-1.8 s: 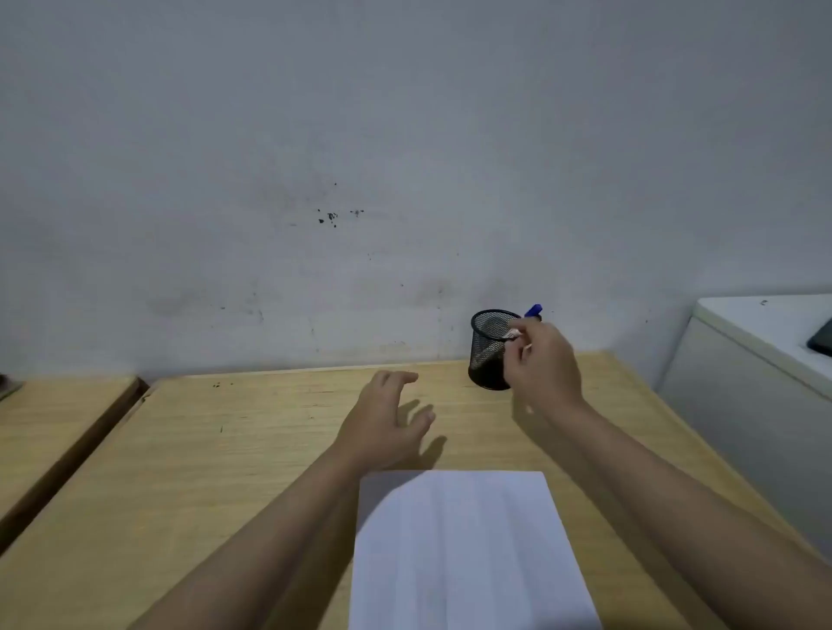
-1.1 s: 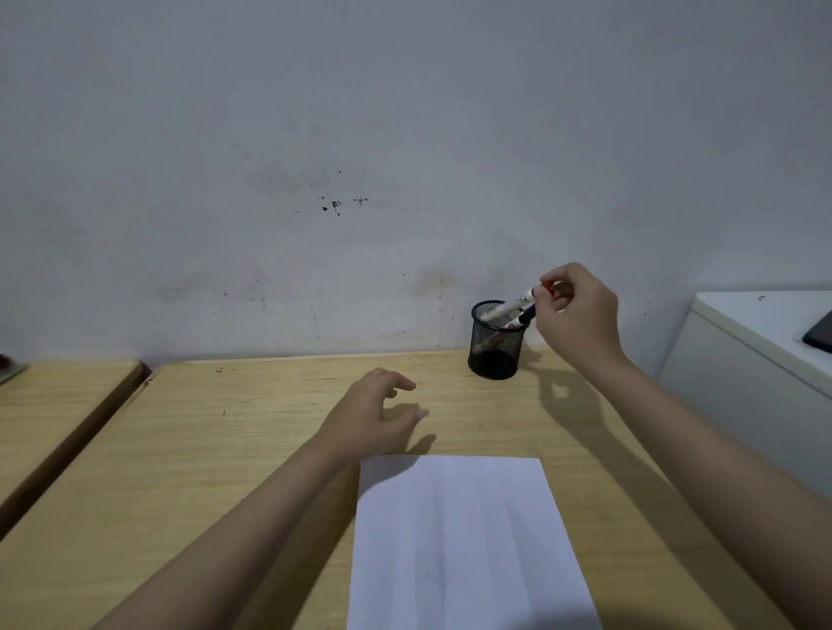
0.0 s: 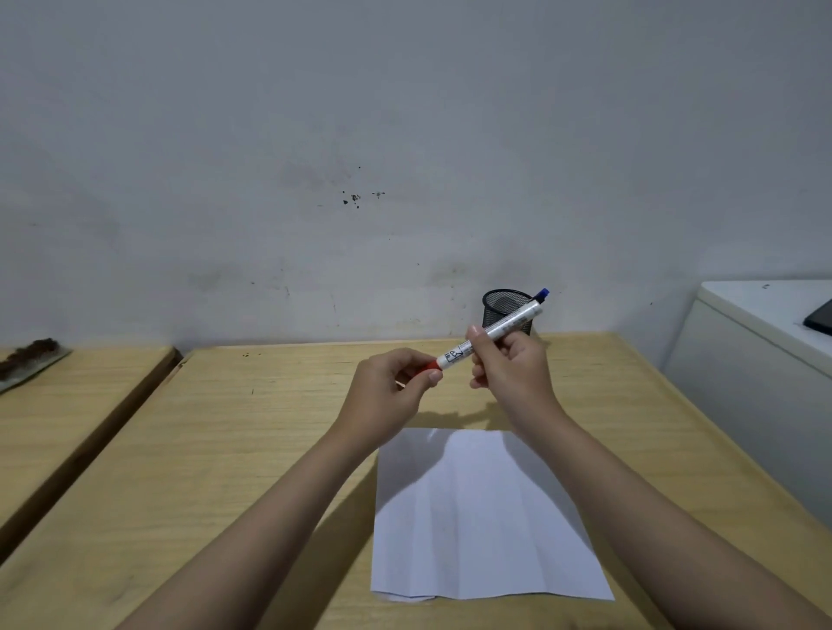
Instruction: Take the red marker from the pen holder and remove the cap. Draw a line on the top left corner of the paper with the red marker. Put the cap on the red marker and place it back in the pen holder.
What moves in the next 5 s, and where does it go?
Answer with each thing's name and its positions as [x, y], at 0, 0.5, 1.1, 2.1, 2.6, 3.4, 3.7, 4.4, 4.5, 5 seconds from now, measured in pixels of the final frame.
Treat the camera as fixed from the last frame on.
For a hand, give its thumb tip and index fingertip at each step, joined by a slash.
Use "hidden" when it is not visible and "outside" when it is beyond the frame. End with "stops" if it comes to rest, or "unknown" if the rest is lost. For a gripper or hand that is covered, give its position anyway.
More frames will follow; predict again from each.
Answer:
white marker with red tip: [487, 335] [557, 308] [486, 365] [432, 423] [427, 427] [459, 413] [469, 404] [480, 378] [480, 376] [436, 354]
red marker cap: [430, 366] [391, 411] hidden [372, 405] [372, 405] [374, 406] [386, 383] [411, 376] [412, 374] [420, 341]
left hand: [438, 371]/[442, 365] [387, 405]/[396, 419] [367, 407]/[378, 402] [389, 470]/[382, 432] [387, 469]/[383, 436] [373, 400]/[381, 384] [382, 385]/[385, 378] [406, 379]/[411, 371] [406, 376]/[411, 369] [423, 338]/[424, 335]
right hand: [472, 324]/[473, 345] [515, 305]/[506, 320] [450, 367]/[447, 377] [394, 428]/[404, 427] [399, 428]/[396, 429] [435, 403]/[432, 404] [443, 392]/[443, 393] [444, 368]/[438, 368] [444, 365]/[439, 366] [431, 352]/[439, 337]

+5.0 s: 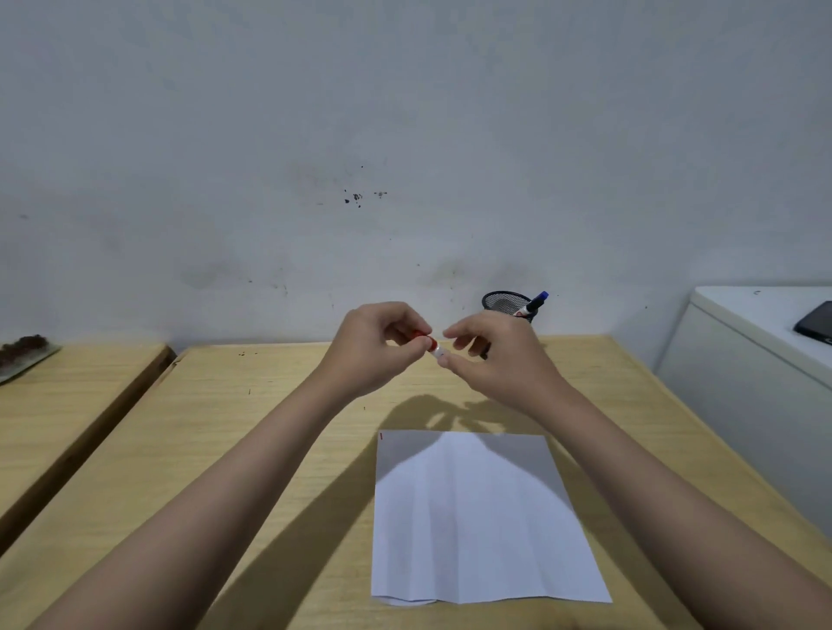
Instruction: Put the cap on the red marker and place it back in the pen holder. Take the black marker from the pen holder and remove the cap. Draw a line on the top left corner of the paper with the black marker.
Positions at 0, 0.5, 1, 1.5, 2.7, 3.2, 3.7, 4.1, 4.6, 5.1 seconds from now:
white marker with red tip: [442, 355] [525, 281] [510, 309] [511, 322] stops
red marker cap: [426, 342] [545, 240] [522, 287] [537, 300] stops
white marker with black tip: [520, 312] [520, 312] [517, 304] [514, 297] [479, 331] [485, 341] [512, 340] [504, 356] [480, 390] [443, 412]
black marker cap: [534, 305] [534, 305] [536, 289] [538, 272] [424, 372] [421, 373] [372, 382] [378, 394] stops
left hand: [428, 339]/[429, 336] [506, 318]/[486, 296] [505, 307]/[484, 300] [507, 305]/[485, 299] [432, 378]/[423, 359] [429, 376]/[427, 371] [371, 381]/[374, 372] [375, 400]/[385, 396] [388, 431]/[383, 417] [395, 468]/[388, 431]
right hand: [437, 353]/[443, 337] [539, 258]/[541, 258] [514, 307]/[525, 297] [535, 283]/[535, 276] [478, 322]/[474, 336] [460, 333]/[451, 356] [491, 334]/[479, 352] [484, 355]/[481, 371] [440, 380]/[444, 382] [409, 419]/[406, 421]

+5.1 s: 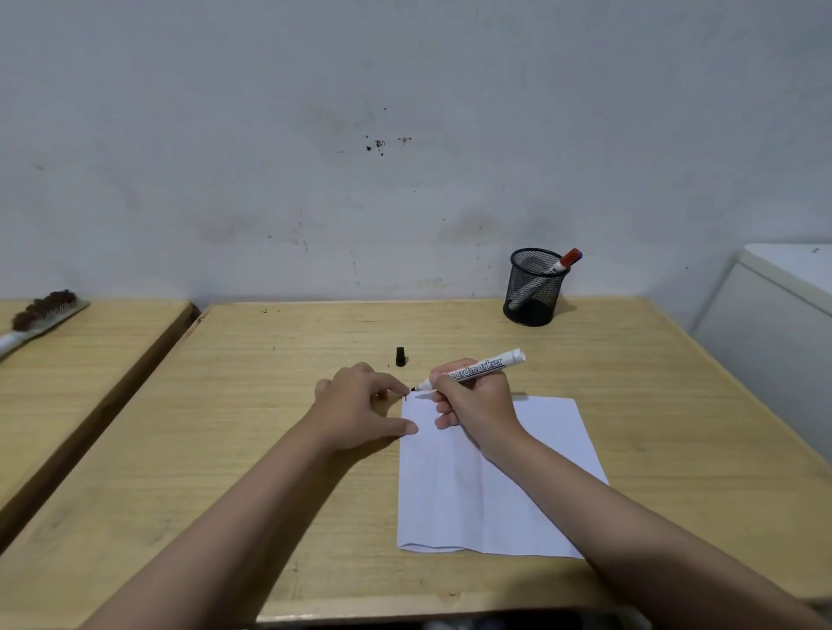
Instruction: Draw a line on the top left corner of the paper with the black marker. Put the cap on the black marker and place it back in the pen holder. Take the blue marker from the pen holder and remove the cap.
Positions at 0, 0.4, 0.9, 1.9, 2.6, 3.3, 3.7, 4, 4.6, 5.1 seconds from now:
white marker with black tip: [469, 372] [460, 375] [457, 378] [497, 364] [513, 346] [465, 321] [530, 293] [560, 221] [546, 266] [535, 272]
black marker cap: [400, 356] [400, 356] [400, 356] [413, 345] [441, 342] [430, 314] [506, 250] [602, 179] [563, 250] [554, 250]
left hand: [421, 425]/[413, 389] [417, 428]/[410, 391] [417, 426]/[410, 391] [413, 346]/[413, 340] [433, 347]/[433, 337] [430, 314]/[430, 309] [496, 249]/[493, 241] [521, 262]/[507, 254] [542, 266]/[517, 257] [541, 267]/[514, 260]
right hand: [434, 378]/[432, 380] [431, 383]/[427, 385] [429, 389]/[425, 390] [463, 356]/[458, 353] [469, 339]/[462, 335] [462, 322]/[472, 323] [514, 269]/[516, 269] [585, 199]/[599, 172] [561, 259]/[562, 232] [568, 248]/[563, 244]

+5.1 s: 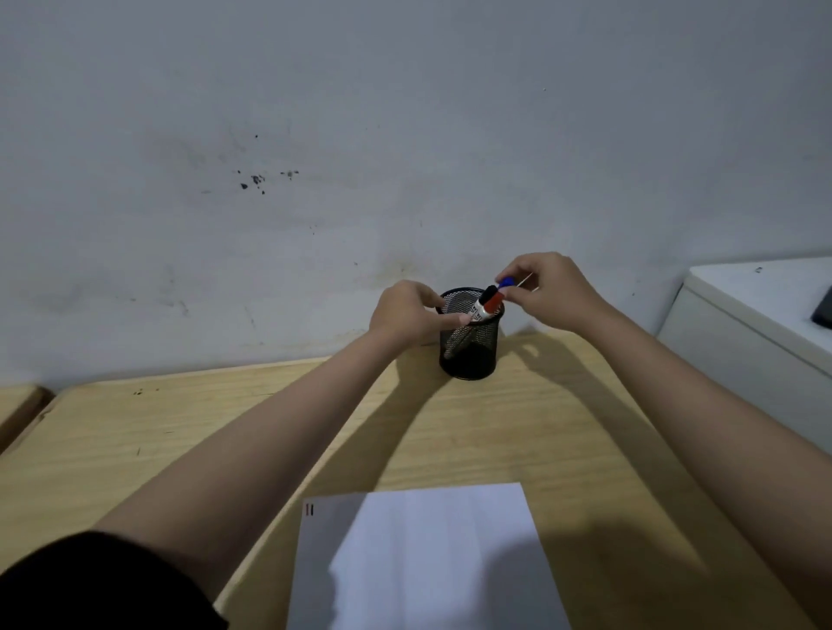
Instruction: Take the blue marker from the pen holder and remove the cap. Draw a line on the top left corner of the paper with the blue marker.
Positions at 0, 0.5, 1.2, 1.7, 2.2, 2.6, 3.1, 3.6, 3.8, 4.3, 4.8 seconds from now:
white marker with blue tip: hidden [482, 243] [300, 371] [371, 387] [407, 368] [402, 467] [387, 486] [385, 484] [384, 487] [372, 491] [386, 487]
blue marker cap: [507, 282] [538, 212] [293, 480] [310, 468] [289, 486] [250, 518] [289, 474] stops
left hand: [473, 317]/[444, 306] [438, 280]/[431, 290] [306, 425]/[292, 405] [320, 469]/[322, 460] [294, 450]/[321, 499] [257, 499]/[259, 507] [278, 456]/[295, 452] [287, 457]/[278, 425] [296, 530]/[288, 502] [306, 567]/[310, 515] [305, 563]/[307, 520]
right hand: [502, 291]/[497, 286] [523, 218]/[522, 210] [340, 412]/[352, 400] [358, 381]/[352, 411] [375, 362]/[370, 395] [350, 474]/[353, 475] [339, 494]/[335, 500] [337, 491]/[333, 495] [338, 497]/[335, 500] [328, 508]/[328, 506] [343, 496]/[338, 499]

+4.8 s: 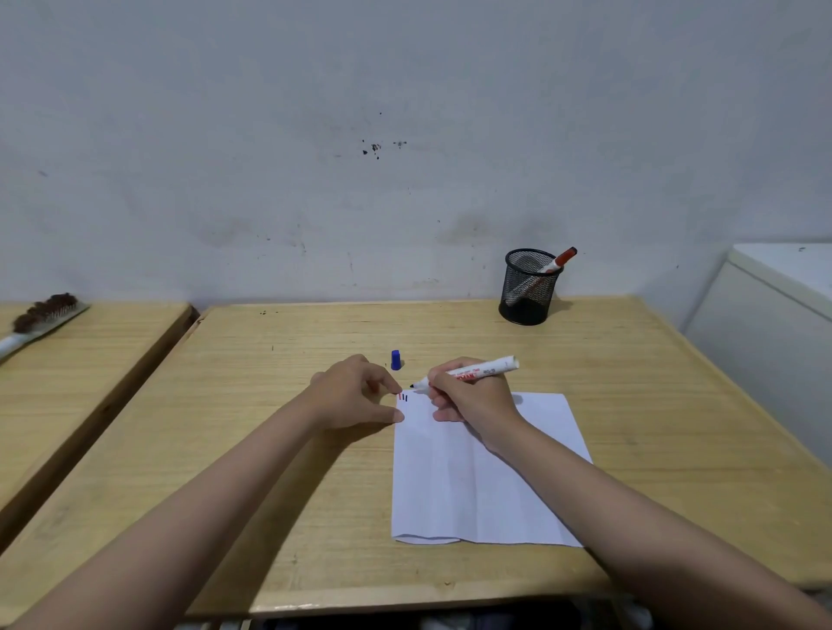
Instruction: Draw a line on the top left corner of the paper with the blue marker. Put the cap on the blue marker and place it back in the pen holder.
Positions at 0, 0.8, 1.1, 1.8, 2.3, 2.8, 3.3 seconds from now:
white marker with blue tip: [465, 374] [493, 349] [508, 325] [521, 298] [477, 284] [545, 231] [531, 257]
blue marker cap: [395, 359] [408, 354] [428, 323] [455, 301] [448, 278] [560, 180] [545, 223]
left hand: [405, 418]/[404, 394] [403, 351]/[403, 346] [420, 326]/[426, 318] [446, 304]/[452, 297] [443, 276]/[442, 271] [516, 238]/[504, 231] [534, 265]/[512, 260]
right hand: [433, 378]/[430, 379] [455, 344]/[455, 345] [469, 318]/[470, 318] [472, 291]/[471, 296] [478, 278]/[494, 278] [554, 211]/[555, 209] [538, 246]/[545, 251]

